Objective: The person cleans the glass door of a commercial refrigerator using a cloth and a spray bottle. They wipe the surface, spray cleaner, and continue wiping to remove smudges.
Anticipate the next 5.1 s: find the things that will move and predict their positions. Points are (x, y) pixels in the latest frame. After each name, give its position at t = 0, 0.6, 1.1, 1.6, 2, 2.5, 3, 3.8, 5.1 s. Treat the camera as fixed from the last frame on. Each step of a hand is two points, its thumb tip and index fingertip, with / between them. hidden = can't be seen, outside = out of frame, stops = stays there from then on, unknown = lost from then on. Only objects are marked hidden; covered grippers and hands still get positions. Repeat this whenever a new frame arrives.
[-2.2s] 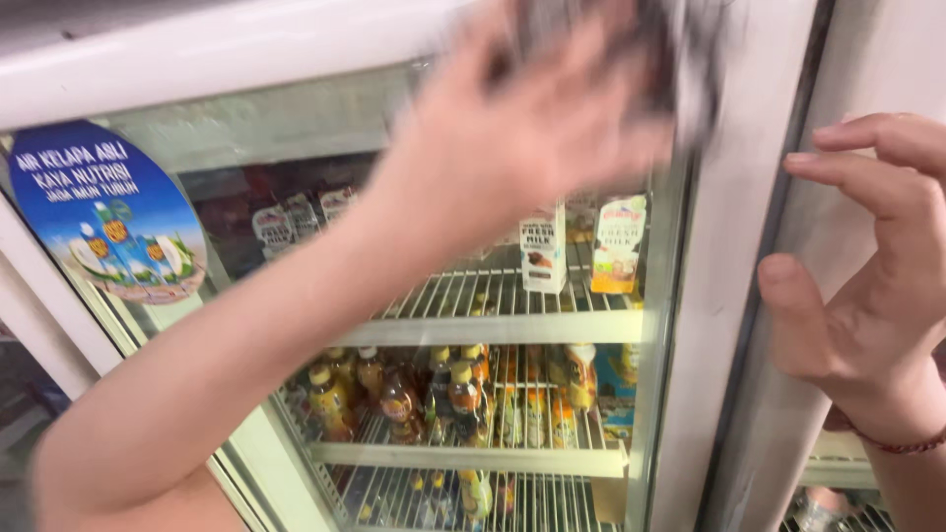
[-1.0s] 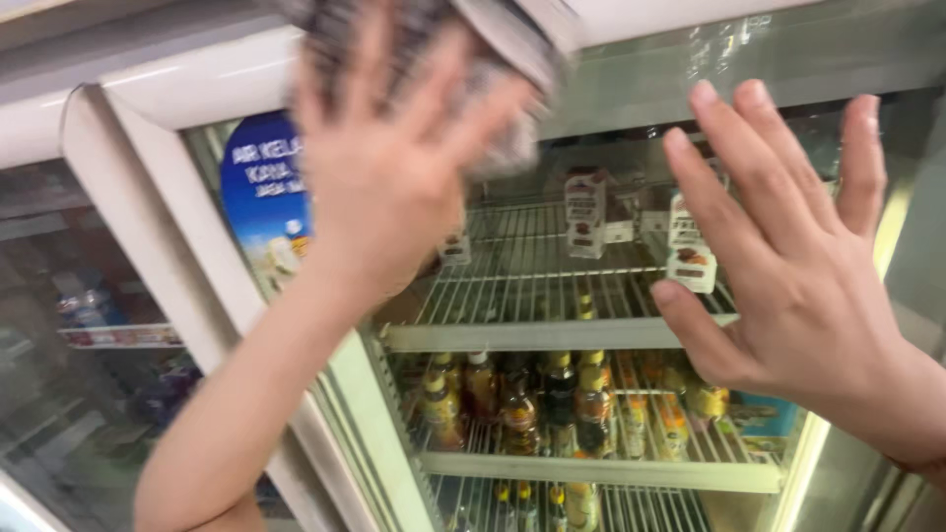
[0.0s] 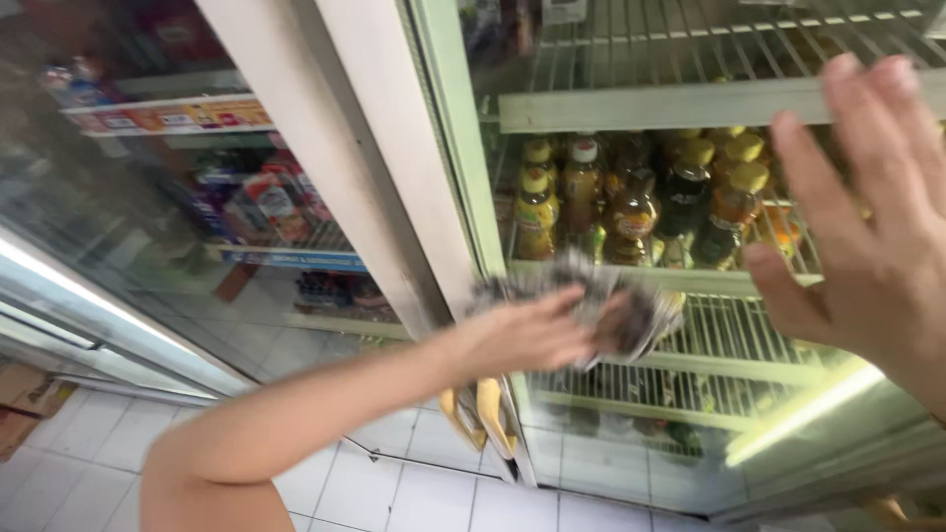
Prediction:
white checkered cloth: (591, 307) (722, 341) (892, 358) outside (928, 402) (884, 459) (863, 322) hidden (580, 407)
left hand: (579, 310)/(639, 316) (751, 346)/(790, 329) (877, 369)/(943, 373) outside outside (886, 476)/(928, 483) (826, 348)/(892, 347) unknown
right hand: (764, 236)/(804, 131) outside outside outside outside outside outside (720, 476)/(717, 445) (684, 477)/(685, 462)

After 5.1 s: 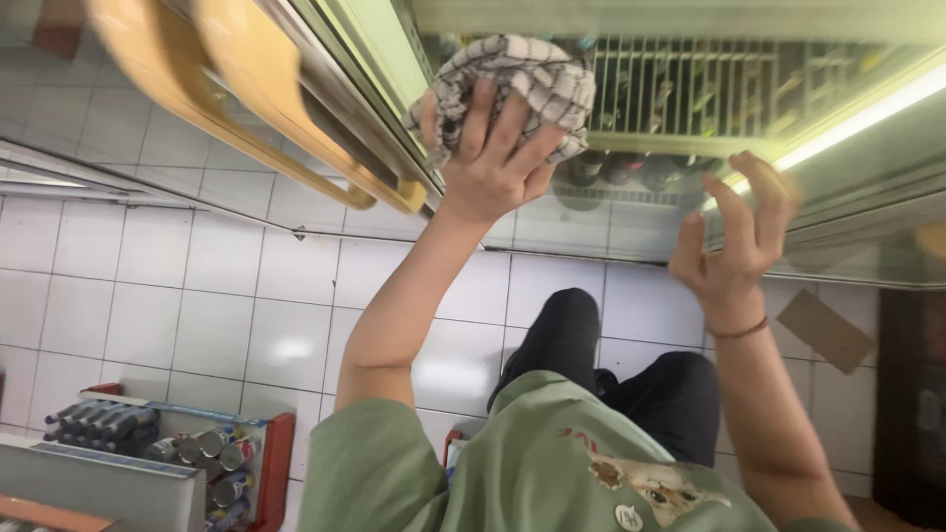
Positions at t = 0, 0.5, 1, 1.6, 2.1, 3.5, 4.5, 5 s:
white checkered cloth: (510, 92) (509, 197) (695, 171) (722, 193) (884, 167) (691, 190) (573, 186) (508, 212)
left hand: (550, 141)/(565, 112) (530, 210)/(531, 199) (670, 188)/(702, 187) (702, 223)/(735, 214) (831, 205)/(882, 202) (669, 210)/(695, 208) (547, 203)/(565, 174) (507, 223)/(517, 219)
right hand: (697, 204)/(706, 177) (671, 217)/(689, 196) (689, 227)/(758, 210) (743, 265)/(800, 233) (827, 285)/(874, 258) (726, 275)/(771, 263) (601, 259)/(638, 247) (571, 259)/(599, 242)

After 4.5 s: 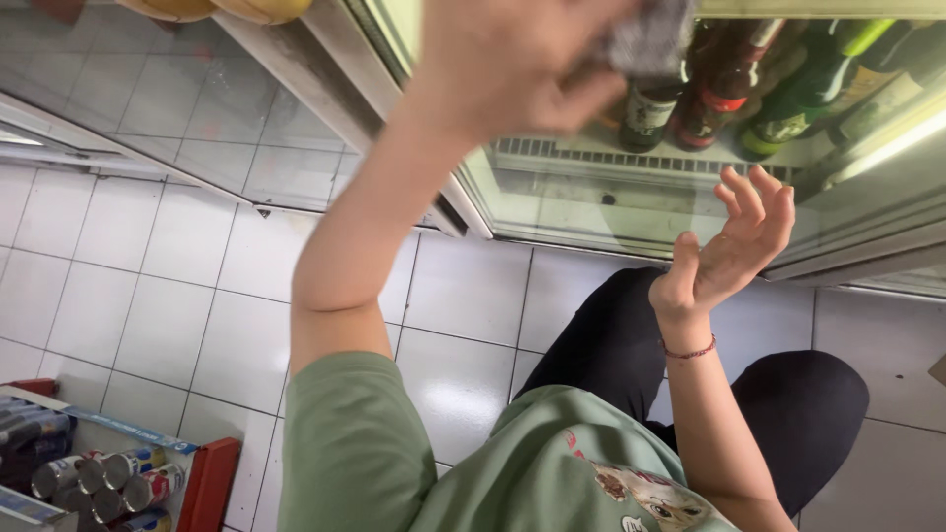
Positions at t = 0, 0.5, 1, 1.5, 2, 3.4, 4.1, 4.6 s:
white checkered cloth: (643, 37) (499, 149) (522, 205) (575, 198) (626, 230) outside outside hidden
left hand: (581, 85)/(626, 5) (509, 174)/(524, 158) (534, 225)/(546, 212) (571, 224)/(595, 214) (614, 252)/(641, 243) (877, 238)/(939, 236) outside unknown
right hand: (687, 230)/(785, 197) (620, 233)/(685, 195) (585, 247)/(615, 207) (638, 265)/(672, 229) (725, 290)/(770, 260) (850, 325)/(872, 310) outside unknown

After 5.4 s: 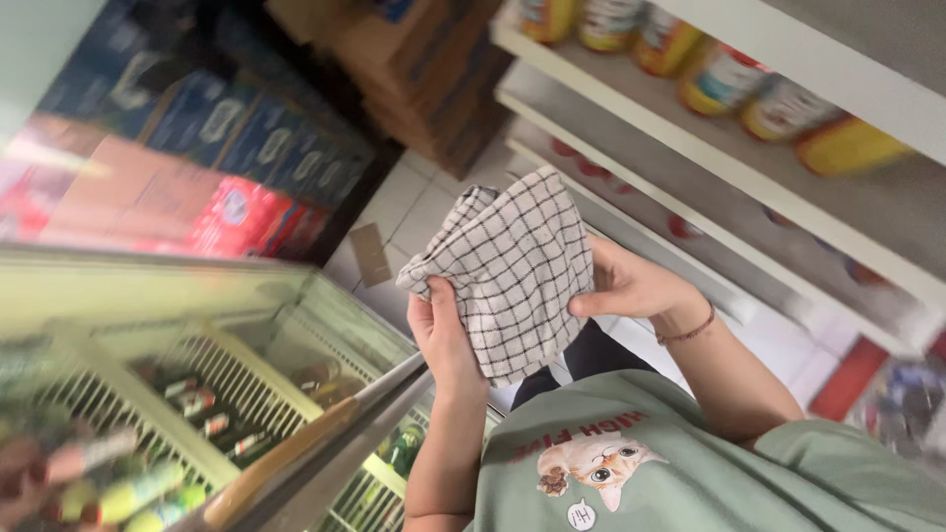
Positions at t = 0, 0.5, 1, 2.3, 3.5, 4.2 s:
white checkered cloth: (506, 276) (852, 324) outside outside outside hidden
left hand: (433, 278)/(448, 256) (747, 336)/(765, 280) outside outside outside outside
right hand: (574, 312)/(539, 245) outside/(932, 285) outside outside outside/(746, 314) (303, 495)/(252, 500)

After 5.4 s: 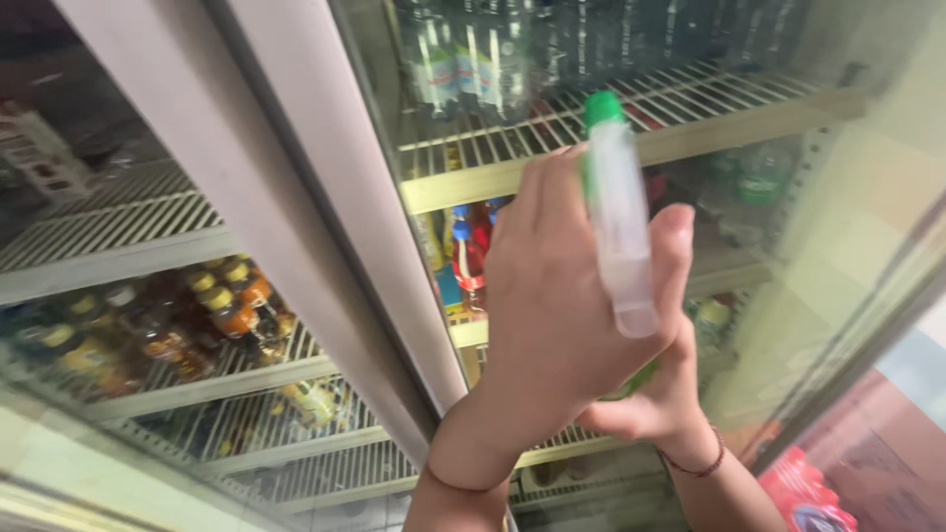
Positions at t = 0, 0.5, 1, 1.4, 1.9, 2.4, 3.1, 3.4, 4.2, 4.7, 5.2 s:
green spray bottle: (624, 273) (813, 247) outside (945, 443) (791, 520) outside outside outside outside hidden hidden
left hand: (684, 218)/(609, 172) (876, 176)/(742, 165) outside (896, 373)/(823, 337) (787, 506)/(735, 470) outside/(775, 495) outside outside outside outside outside
right hand: (575, 401)/(606, 256) (659, 388)/(675, 274) (913, 428)/outside (825, 517)/(791, 392) outside/(716, 518) outside outside outside outside outside outside

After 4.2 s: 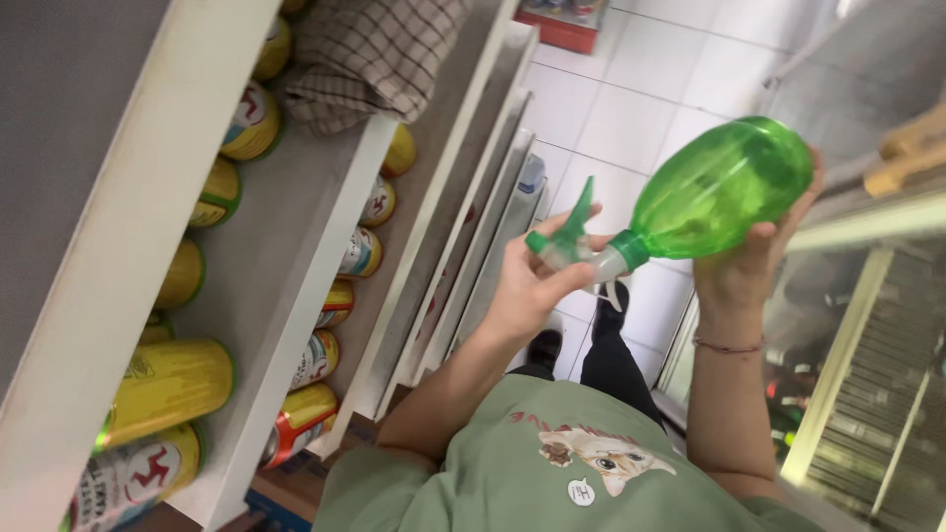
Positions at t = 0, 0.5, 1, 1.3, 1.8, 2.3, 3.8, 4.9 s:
green spray bottle: (695, 204) (541, 29) (491, 28) (483, 30) (485, 15) (485, 15) hidden hidden
left hand: (594, 272)/(594, 214) (543, 154)/(525, 137) (511, 86)/(482, 78) (494, 104)/(487, 95) (599, 63)/(599, 52) outside unknown
right hand: (764, 231)/(802, 151) (615, 35)/(593, 4) outside outside outside outside outside unknown

